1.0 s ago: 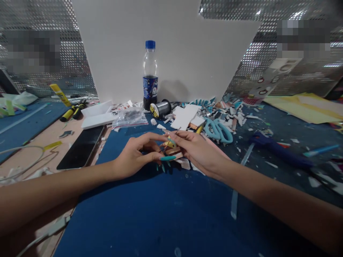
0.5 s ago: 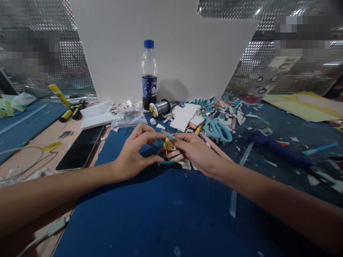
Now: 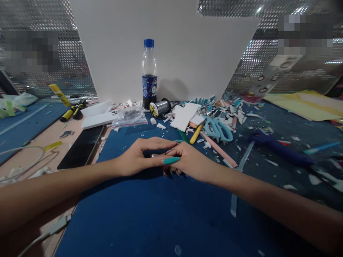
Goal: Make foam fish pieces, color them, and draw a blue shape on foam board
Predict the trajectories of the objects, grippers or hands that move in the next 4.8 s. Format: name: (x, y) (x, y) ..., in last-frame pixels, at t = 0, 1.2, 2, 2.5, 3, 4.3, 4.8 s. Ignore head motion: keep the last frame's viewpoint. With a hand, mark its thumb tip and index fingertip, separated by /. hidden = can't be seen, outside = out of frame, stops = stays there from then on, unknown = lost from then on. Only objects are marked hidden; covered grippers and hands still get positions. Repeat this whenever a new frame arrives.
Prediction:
string of foam fish pieces: (171, 170) (175, 169) (184, 175) (187, 175) (186, 175) (175, 159) (174, 160)
left hand: (166, 161)/(178, 145) (160, 148)/(169, 141) (166, 175)/(174, 171) (163, 177)/(172, 176) (162, 169)/(170, 168) (158, 136)/(154, 131) (157, 133)/(154, 120)
right hand: (155, 161)/(164, 174) (157, 160)/(162, 169) (162, 163)/(164, 169) (162, 165)/(174, 175) (159, 165)/(161, 177) (161, 145)/(159, 157) (160, 143)/(161, 159)

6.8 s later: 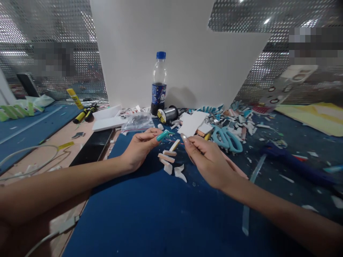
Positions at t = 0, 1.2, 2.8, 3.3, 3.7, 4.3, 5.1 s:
string of foam fish pieces: (171, 160) (170, 176) (169, 175) (167, 168) stops
light blue scissors: (223, 137) (223, 137) (230, 135) (228, 129) (227, 130) (212, 139) (197, 148)
left hand: (164, 138)/(162, 138) (176, 165)/(175, 170) (172, 154)/(172, 160) (169, 147)/(170, 153) (168, 147)/(170, 153) (169, 150)/(172, 154) (169, 154)/(171, 155)
right hand: (183, 139)/(196, 157) (178, 158)/(183, 166) (228, 128)/(235, 136) (233, 128)/(214, 137) (227, 120)/(220, 139) unknown

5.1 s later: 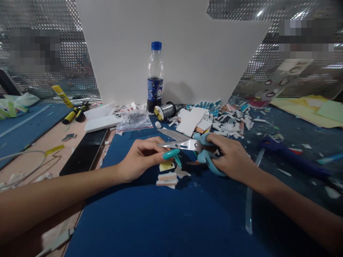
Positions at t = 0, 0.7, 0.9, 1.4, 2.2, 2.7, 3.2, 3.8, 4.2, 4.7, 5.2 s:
string of foam fish pieces: (169, 174) (169, 175) (169, 175) (169, 175) (170, 176) (171, 179) (172, 195) (176, 173) (172, 169) (180, 183) (180, 187)
light blue scissors: (198, 147) (199, 146) (198, 146) (198, 146) (224, 130) (220, 130) (231, 139) stops
left hand: (170, 156)/(172, 158) (169, 156)/(172, 159) (170, 156)/(171, 158) (170, 157)/(172, 159) (171, 159)/(172, 157) (174, 161)/(172, 159) (181, 178)/(177, 176) (172, 152)/(171, 149) (168, 145)/(162, 132) (179, 167)/(170, 166) (180, 172)/(171, 168)
right hand: (201, 151)/(211, 152) (203, 150)/(212, 152) (204, 150)/(212, 152) (205, 149)/(211, 151) (222, 131)/(232, 135) (216, 132)/(223, 125) (173, 178)/(186, 186) (196, 160)/(199, 177) (192, 163)/(196, 180) (205, 157)/(203, 174) (203, 158)/(202, 174)

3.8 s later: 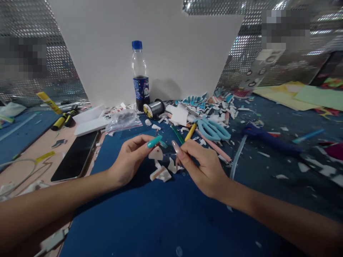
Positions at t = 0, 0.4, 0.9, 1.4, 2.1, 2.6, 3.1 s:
string of foam fish pieces: (161, 164) (159, 161) (164, 172) (164, 175) (159, 179) (160, 183) (160, 190)
left hand: (155, 145)/(157, 143) (154, 139)/(149, 128) (162, 158)/(155, 158) (162, 162)/(155, 160) (164, 159)/(159, 165) (165, 165)/(162, 169) (171, 180)/(167, 181)
right hand: (179, 150)/(183, 165) (175, 153)/(180, 168) (186, 147)/(185, 162) (184, 147)/(185, 163) (177, 152)/(185, 168) (178, 151)/(186, 167) (176, 159)/(181, 174)

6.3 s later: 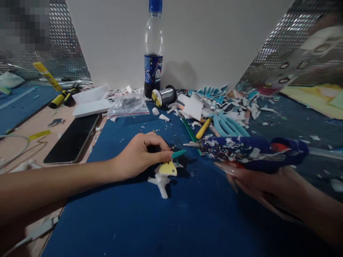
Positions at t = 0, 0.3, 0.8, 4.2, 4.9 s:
dark blue hot glue gun: (254, 151) (249, 152) (244, 155) stops
right hand: (225, 168)/(226, 173) (221, 161)/(245, 192) (217, 162)/(246, 191) (217, 166)/(244, 195) (217, 164)/(253, 198)

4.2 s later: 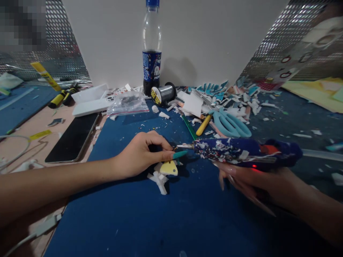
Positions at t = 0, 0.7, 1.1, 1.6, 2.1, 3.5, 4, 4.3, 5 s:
string of foam fish pieces: (164, 175) (163, 175) (163, 172) (163, 173) (163, 175) (168, 168) (169, 174) (172, 176) (172, 176)
dark blue hot glue gun: (247, 152) (247, 151) (259, 143) (295, 143) (317, 142) outside stops
left hand: (175, 154)/(172, 157) (176, 155)/(172, 158) (175, 149)/(171, 154) (175, 151)/(171, 155) (175, 152)/(171, 155) (172, 141)/(168, 147) (176, 150)/(168, 154) (178, 153)/(174, 158) (179, 158)/(174, 160)
right hand: (217, 162)/(245, 190) (218, 160)/(254, 193) (223, 152)/(247, 182) unknown

